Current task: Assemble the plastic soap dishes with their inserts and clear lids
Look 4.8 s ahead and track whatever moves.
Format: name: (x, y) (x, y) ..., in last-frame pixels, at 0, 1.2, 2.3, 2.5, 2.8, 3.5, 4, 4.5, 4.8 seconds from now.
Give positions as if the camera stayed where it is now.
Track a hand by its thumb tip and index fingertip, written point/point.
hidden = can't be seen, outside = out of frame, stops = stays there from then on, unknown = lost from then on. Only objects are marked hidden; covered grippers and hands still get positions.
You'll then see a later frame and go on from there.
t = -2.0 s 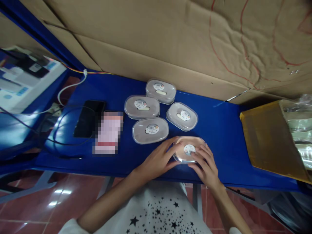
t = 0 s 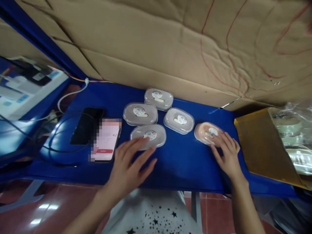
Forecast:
peach soap dish insert: (208, 133) (217, 123) (222, 132) (222, 132) (222, 132) (222, 132) (218, 128) (217, 128) (225, 132)
grey soap dish insert: (140, 114) (140, 114) (140, 114) (156, 125) (158, 126) (172, 128) (161, 131) stops
grey soap dish insert: (159, 99) (159, 99) (159, 99) (159, 99) (159, 99) (159, 99) (171, 103) stops
grey soap dish insert: (179, 121) (179, 121) (179, 121) (190, 116) (194, 118) (198, 118) (202, 121) stops
clear lid with sticker: (140, 112) (144, 114) (137, 97) (140, 99) stops
clear lid with sticker: (158, 96) (158, 96) (173, 95) (182, 96) stops
clear lid with sticker: (211, 132) (220, 119) (228, 117) stops
left hand: (153, 157)/(159, 147) (151, 125)/(150, 108) (140, 102)/(135, 93) (151, 119)/(151, 108) (154, 133)/(157, 125) (163, 130)/(167, 124) (169, 110)/(170, 108) (167, 114)/(169, 109) (168, 111)/(171, 108)
right hand: (213, 146)/(213, 135) (218, 124)/(219, 114) (173, 105)/(172, 94) (188, 111)/(186, 104) (191, 125)/(188, 120) (191, 124)/(187, 117) (212, 133)/(214, 126) (214, 135)/(212, 127) (192, 168)/(184, 158)

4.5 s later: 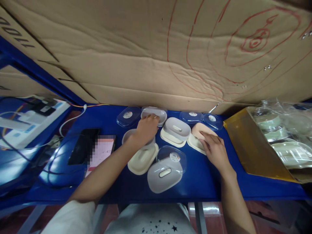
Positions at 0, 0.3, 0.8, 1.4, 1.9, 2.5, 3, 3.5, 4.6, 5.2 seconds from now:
peach soap dish insert: (203, 132) (219, 137) stops
grey soap dish insert: (165, 175) (165, 175) (161, 169) (166, 163) (197, 150) (217, 121) stops
grey soap dish insert: (177, 128) (177, 128) (177, 128) (177, 128) (177, 128) (179, 130) (196, 117) (192, 118) stops
clear lid with sticker: (173, 158) (173, 158) (173, 158) (173, 158) (173, 158) (173, 158) (173, 158) (173, 158) (163, 135) (162, 146)
cream soap dish base: hidden hidden hidden (167, 180) (171, 178) (169, 160) (169, 160) (169, 160) (168, 166) (167, 169)
cream soap dish base: hidden hidden (154, 126) (154, 126) (154, 126) (154, 126) (154, 126) (154, 126) (154, 126) (153, 116)
left hand: (157, 125)/(158, 120) (157, 123)/(160, 119) (162, 154)/(165, 146) (167, 182)/(174, 172) (174, 195)/(177, 182) (155, 148)/(159, 139) (156, 134)/(156, 122) (145, 133)/(139, 117) (159, 180)/(164, 180) (157, 185)/(163, 184)
right hand: (202, 140)/(200, 132) (181, 175)/(171, 166) (182, 167)/(176, 160) (174, 184)/(172, 173) (201, 164)/(204, 160) (186, 140)/(185, 130) (202, 127)/(201, 121) (197, 133)/(193, 129) (175, 136)/(170, 130) (157, 118)/(158, 116)

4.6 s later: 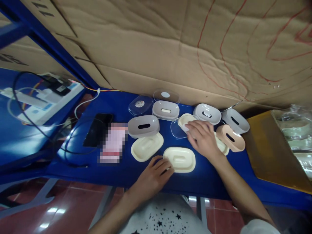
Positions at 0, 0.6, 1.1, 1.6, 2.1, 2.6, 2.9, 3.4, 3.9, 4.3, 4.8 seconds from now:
grey soap dish insert: (166, 110) (171, 103) (179, 113) (191, 145) (178, 167) (175, 165) (177, 164) (176, 168) (180, 171) (176, 171) (176, 167)
clear lid with sticker: (179, 129) (175, 140) (175, 140) (175, 140) (175, 140) (175, 140) (175, 140) (183, 141) (183, 167) (177, 169) (176, 166)
cream soap dish base: (179, 160) (177, 163) (176, 163) (178, 162) (178, 177) hidden hidden hidden hidden hidden hidden
cream soap dish base: (165, 118) (169, 108) (177, 123) (176, 117) stops
left hand: (169, 172)/(174, 173) (167, 177)/(173, 176) (180, 140)/(179, 124) (168, 173)/(172, 167) (166, 178)/(172, 166) (146, 148)/(152, 140) (170, 173)/(174, 167) (170, 177)/(174, 170) (178, 186)/(183, 162) (172, 185)/(179, 164) (171, 181)/(177, 159)
right hand: (189, 131)/(185, 125) (173, 110)/(173, 109) (183, 118)/(182, 116) (194, 161)/(190, 153) (183, 183)/(172, 173) (189, 176)/(185, 164) (205, 149)/(200, 140) (195, 153)/(192, 152) (199, 155)/(190, 154) (180, 187)/(178, 164) (179, 182)/(178, 160)

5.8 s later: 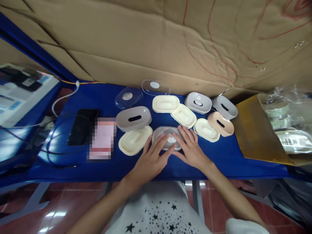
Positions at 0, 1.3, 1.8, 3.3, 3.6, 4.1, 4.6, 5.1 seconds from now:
grey soap dish insert: (167, 138) (164, 122) stops
grey soap dish insert: (198, 103) (198, 112) (195, 110) (176, 151) (170, 153) (169, 150) (165, 152) (172, 153)
clear lid with sticker: (168, 137) (165, 121) stops
clear lid with sticker: hidden (197, 103) (197, 103) (197, 103) (197, 103) (197, 103) (193, 103) (200, 118)
cream soap dish base: (184, 115) (184, 115) (183, 117) (175, 161) hidden hidden hidden hidden
left hand: (166, 154)/(174, 144) (177, 163)/(184, 157) (174, 166)/(180, 161) (167, 165)/(171, 149) (161, 164)/(166, 148) (159, 162)/(165, 149) (155, 165)/(161, 155) (159, 164)/(167, 147)
right hand: (173, 152)/(174, 133) (200, 125)/(197, 118) (189, 129)/(188, 126) (188, 164)/(178, 159) (180, 167)/(169, 163) (219, 134)/(222, 123) (192, 113)/(193, 101) (196, 130)/(199, 113)

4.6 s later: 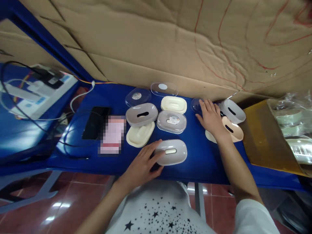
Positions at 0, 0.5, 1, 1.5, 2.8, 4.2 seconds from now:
grey soap dish insert: (142, 114) (142, 114) (142, 114) (142, 114) (142, 114) (155, 139)
grey soap dish insert: (171, 151) (177, 154) (179, 157) (192, 147) (206, 110) (206, 110)
clear lid with sticker: (200, 105) (206, 121) (179, 154) (193, 146) (207, 108) (207, 108)
cream soap dish base: (140, 134) (140, 134) (140, 134) (140, 134) (156, 146) (163, 155)
cream soap dish base: (174, 105) (174, 105) (174, 105) (174, 105) (178, 105) (194, 139)
left hand: (160, 164)/(167, 154) (164, 163)/(172, 147) (167, 166)/(172, 139) (160, 154)/(164, 138) (146, 161)/(157, 158) (143, 152)/(145, 148)
right hand: (198, 115)/(199, 104) (201, 133)/(206, 115) (180, 167)/(175, 153) (190, 156)/(192, 141) (186, 116)/(181, 115) (176, 160)/(177, 147)

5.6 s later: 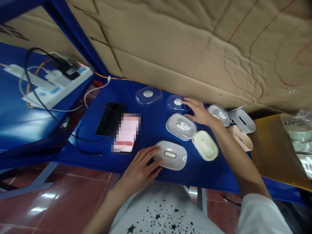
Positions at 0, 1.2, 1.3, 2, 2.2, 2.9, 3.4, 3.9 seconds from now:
peach soap dish insert: (241, 138) (241, 138) (241, 138) (241, 136) (240, 138) (195, 154) (194, 157) (199, 160)
grey soap dish insert: (171, 155) (173, 161) (173, 159) (163, 134) stops
clear lid with sticker: (149, 96) (149, 96) (149, 96) (149, 96) (149, 96) (149, 96) (152, 95) (191, 157)
clear lid with sticker: (178, 103) (178, 159) (180, 157) (184, 137) stops
cream soap dish base: (205, 145) (205, 145) (205, 145) (199, 155) (193, 156) hidden hidden hidden
left hand: (159, 166)/(163, 163) (165, 171)/(170, 151) (164, 167)/(168, 147) (188, 171)/(196, 168) (179, 168)/(191, 167) (179, 164)/(188, 155) (162, 100)/(151, 87) (185, 169)/(199, 153)
right hand: (184, 114)/(181, 102) (176, 175)/(176, 157) (179, 173)/(181, 153) (235, 143)/(236, 134) (237, 145)/(235, 137) (188, 170)/(181, 161) (195, 171)/(195, 161) (195, 177)/(208, 168)

